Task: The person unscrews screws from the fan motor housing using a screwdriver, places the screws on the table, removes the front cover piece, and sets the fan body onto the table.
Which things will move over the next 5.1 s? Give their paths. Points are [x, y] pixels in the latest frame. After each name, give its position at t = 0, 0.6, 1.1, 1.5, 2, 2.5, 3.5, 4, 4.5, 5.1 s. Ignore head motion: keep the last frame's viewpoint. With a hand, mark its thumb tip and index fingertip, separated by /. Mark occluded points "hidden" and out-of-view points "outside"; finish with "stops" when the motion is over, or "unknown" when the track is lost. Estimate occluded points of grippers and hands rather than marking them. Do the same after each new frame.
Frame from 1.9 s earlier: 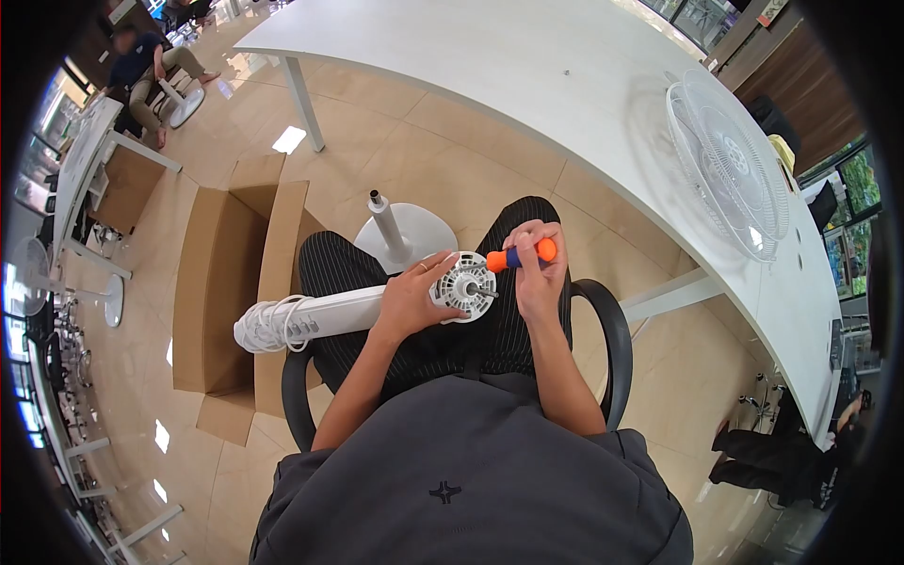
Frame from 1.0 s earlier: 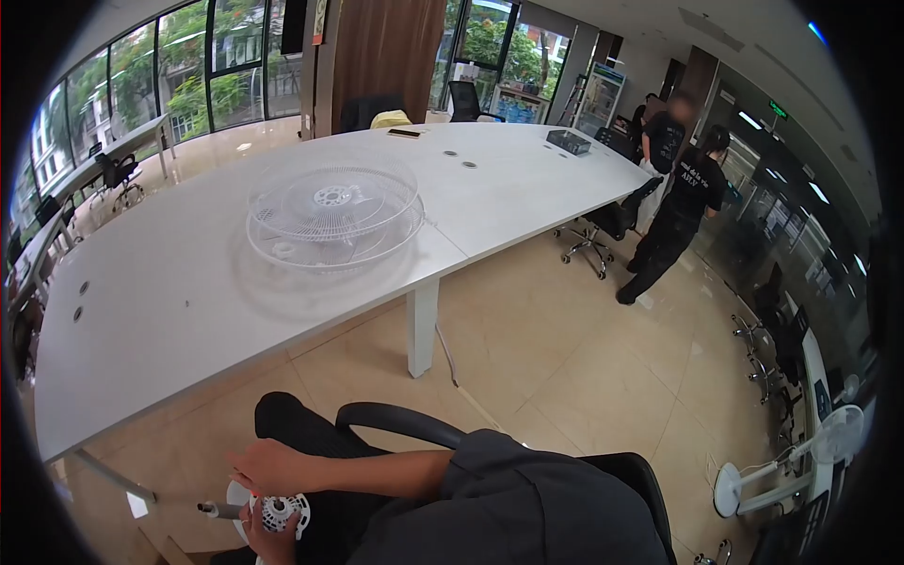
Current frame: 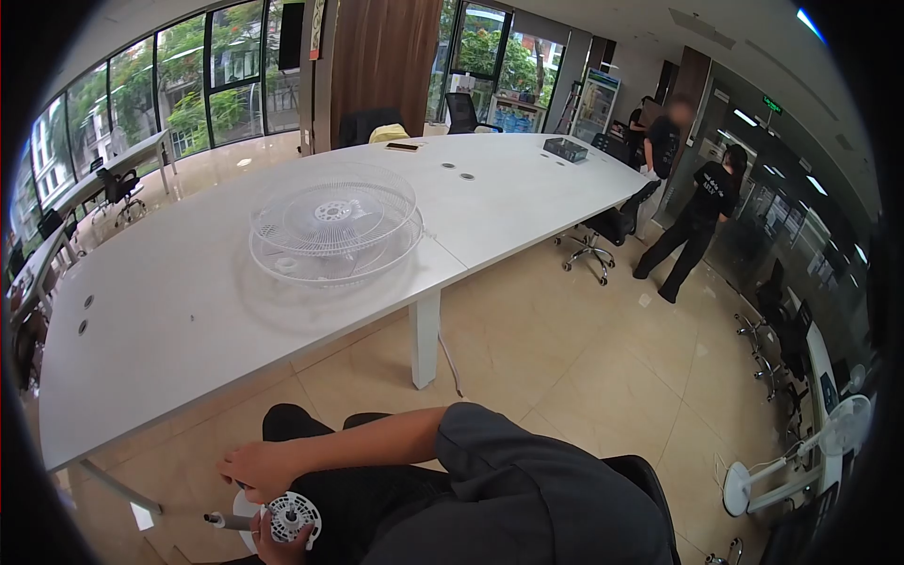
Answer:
white fan body with wrapped cord: [282, 547] [282, 539] [284, 540] [285, 542] [283, 545] [284, 542] outside stops
right hand: [244, 493]/[237, 477] [250, 505]/[231, 482] [241, 511]/[227, 486] [242, 513]/[222, 487] [241, 503]/[225, 476] [243, 509]/[225, 481] [236, 497]/[225, 471] [246, 486]/[232, 463] [235, 495]/[228, 475] [243, 498]/[227, 477]

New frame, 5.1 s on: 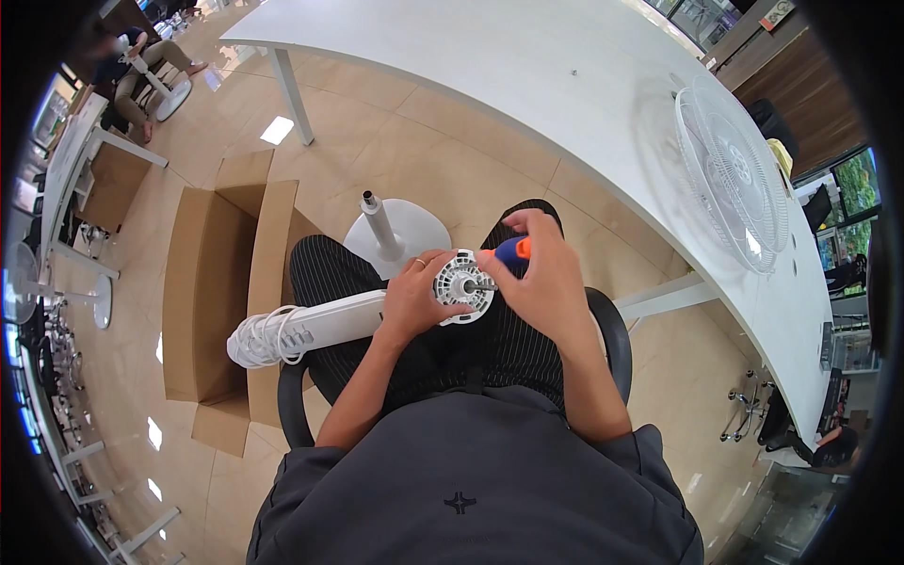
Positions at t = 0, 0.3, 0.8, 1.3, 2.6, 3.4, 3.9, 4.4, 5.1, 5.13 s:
orange and blue screwdriver: [503, 254] [497, 258] [502, 254] [512, 254] [507, 263] [513, 257] [529, 258] [568, 298] [510, 338] [513, 339]
white fan body with wrapped cord: [356, 315] [356, 315] [358, 315] [357, 315] [360, 315] [358, 315] [361, 316] [366, 316] [450, 291] [465, 289]
round white vented motor cover: [463, 285] [463, 285] [462, 285] [464, 285] [463, 286] [462, 286] [464, 287] [472, 290] [481, 291] [489, 289]
small metal screw: hidden hidden hidden hidden hidden hidden [448, 269] [450, 268] [544, 67] [543, 68]
left hand: [467, 310]/[455, 256] [468, 309]/[455, 256] [468, 310]/[455, 256] [469, 303]/[455, 256] [467, 294]/[453, 260] [468, 294]/[453, 260] [462, 287]/[454, 261] [451, 275]/[449, 265] [548, 65]/[540, 61] [549, 64]/[541, 59]
right hand: [498, 258]/[511, 226] [500, 262]/[511, 232] [508, 248]/[520, 224] [520, 248]/[532, 230] [516, 267]/[525, 239] [527, 256]/[534, 238] [542, 253]/[550, 237] [571, 252]/[564, 247] [491, 288]/[476, 295] [495, 286]/[480, 294]

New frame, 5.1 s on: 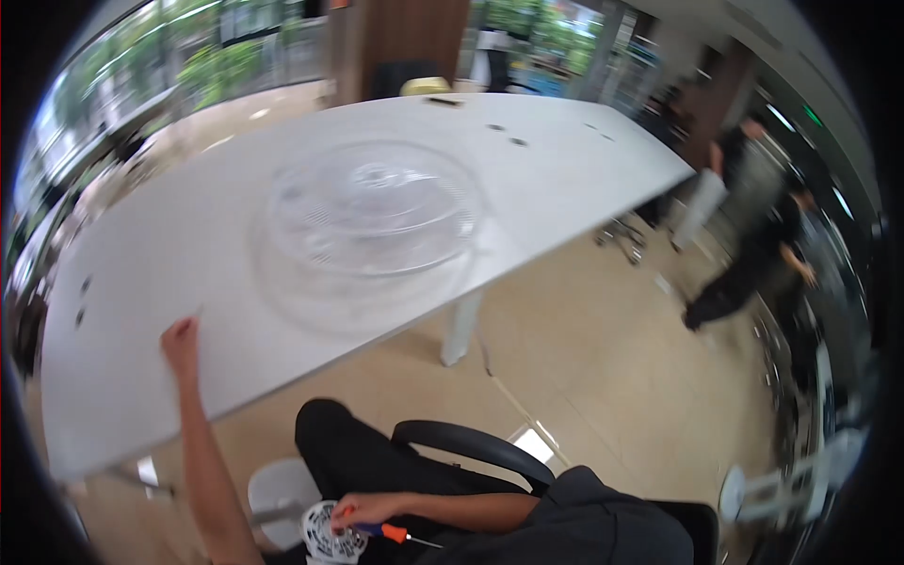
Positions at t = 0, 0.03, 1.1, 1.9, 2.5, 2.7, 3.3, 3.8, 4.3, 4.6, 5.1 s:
orange and blue screwdriver: [387, 531] [389, 529] hidden [329, 501] [305, 517] [307, 508] [312, 511] [304, 518] [299, 517] [302, 520] [322, 523]
white fan body with wrapped cord: [322, 555] [326, 545] hidden outside outside outside outside outside outside outside outside

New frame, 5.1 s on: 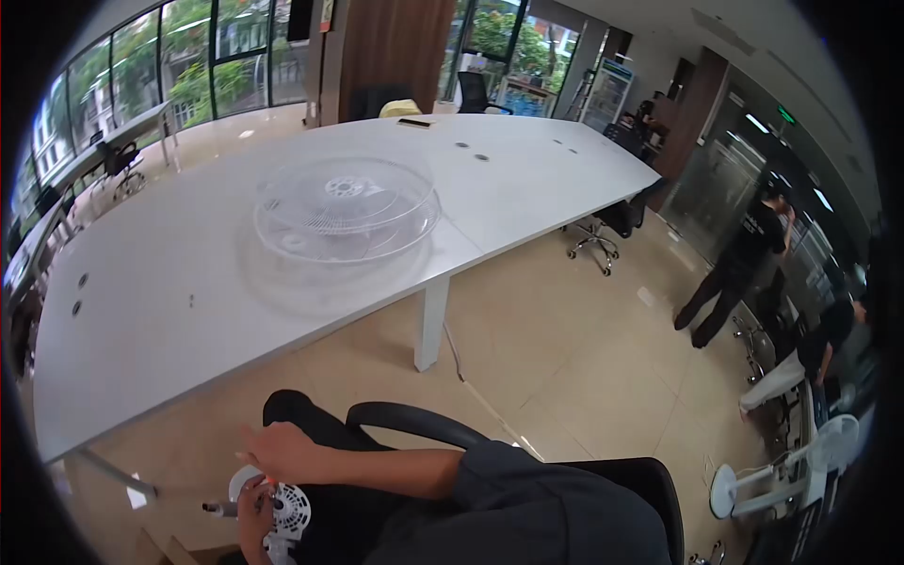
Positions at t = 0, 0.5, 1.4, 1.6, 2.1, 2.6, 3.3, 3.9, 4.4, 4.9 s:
orange and blue screwdriver: [271, 479] [268, 477] [262, 473] [262, 467] [261, 473] [265, 468] [263, 477] [249, 474] stops
white fan body with wrapped cord: [278, 548] [270, 530] [273, 541] [272, 549] [273, 554] [273, 555] [274, 545] [273, 553] outside outside
right hand: [254, 468]/[251, 438] [260, 472]/[250, 442] [251, 470]/[246, 448] [253, 458]/[257, 439] [251, 471]/[241, 450] [259, 459]/[257, 434] [249, 455]/[248, 428] [243, 479]/[228, 456] [250, 477]/[229, 452] [246, 470]/[235, 449]

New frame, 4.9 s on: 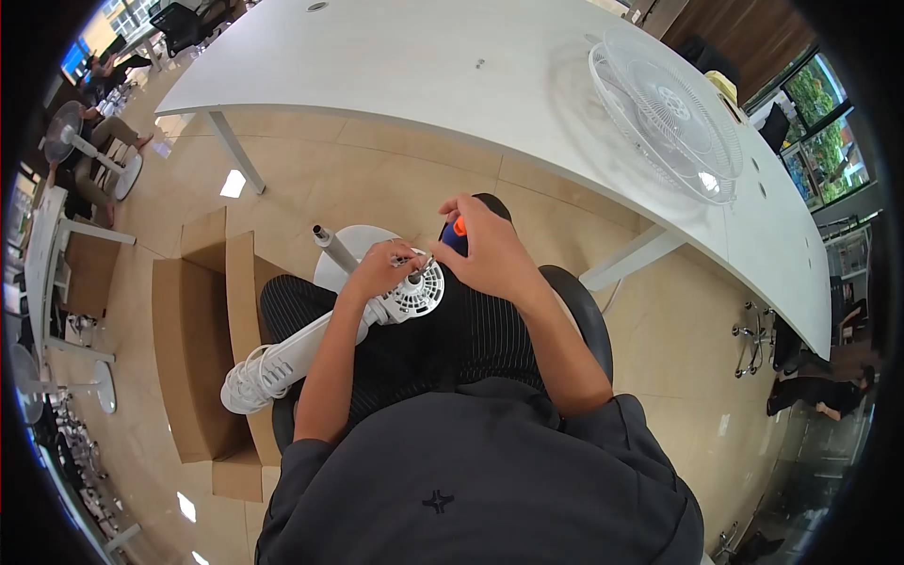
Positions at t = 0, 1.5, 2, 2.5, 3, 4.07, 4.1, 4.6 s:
orange and blue screwdriver: [446, 244] [439, 246] [450, 242] [456, 241] [462, 239] [502, 222] [506, 229] [456, 313]
small metal screw: hidden hidden hidden hidden [423, 255] [416, 245] [416, 244] [414, 227]
left hand: [422, 263]/[420, 260] [423, 264]/[422, 261] [421, 262]/[419, 253] [424, 262]/[423, 252] [423, 256]/[431, 250] [413, 249]/[421, 253] [412, 246]/[419, 251] [409, 225]/[410, 231]
right hand: [444, 241]/[450, 213] [438, 236]/[451, 211] [443, 237]/[462, 216] [446, 234]/[465, 207] [464, 230]/[476, 203] [516, 197]/[531, 188] [518, 197]/[528, 191] [417, 283]/[413, 280]

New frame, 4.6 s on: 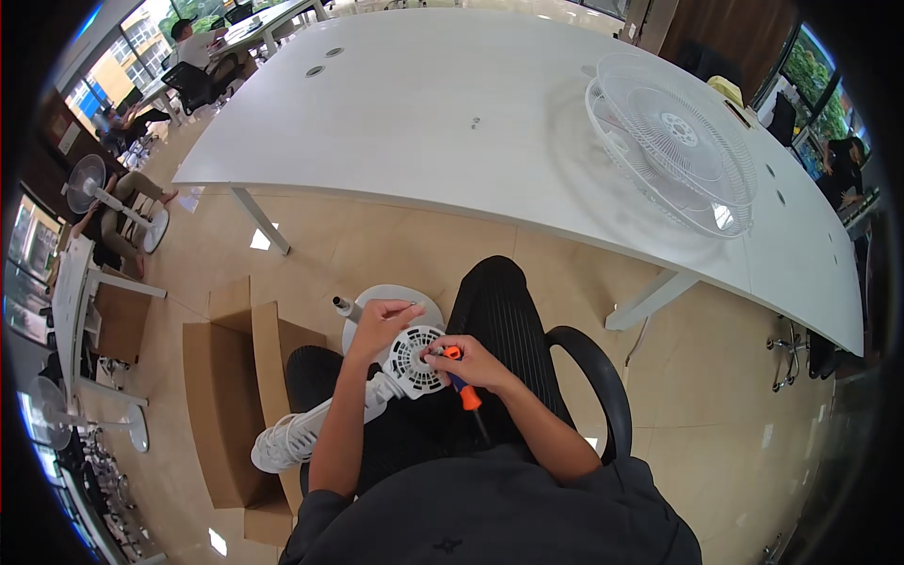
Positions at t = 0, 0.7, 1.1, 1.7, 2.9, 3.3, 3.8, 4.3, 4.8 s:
orange and blue screwdriver: [466, 390] [465, 387] [466, 391] [465, 386] [483, 378] stops
white fan body with wrapped cord: [336, 410] [371, 388] [375, 386] [375, 381] [335, 424] stops
small metal screw: [422, 307] [459, 122] [468, 117] stops
left hand: [417, 306]/[419, 311] [458, 127]/[451, 127] [455, 101]/[454, 96] [450, 111]/[451, 99] [421, 406]/[380, 357] [423, 397]/[381, 352] [430, 395]/[382, 350] [430, 403]/[383, 353] [430, 403]/[382, 354]
right hand: [426, 364]/[423, 360] [428, 360]/[426, 359] [429, 367]/[427, 364] [428, 361]/[426, 358] [442, 356]/[453, 359] [440, 347]/[452, 357] [445, 335]/[444, 348] stops

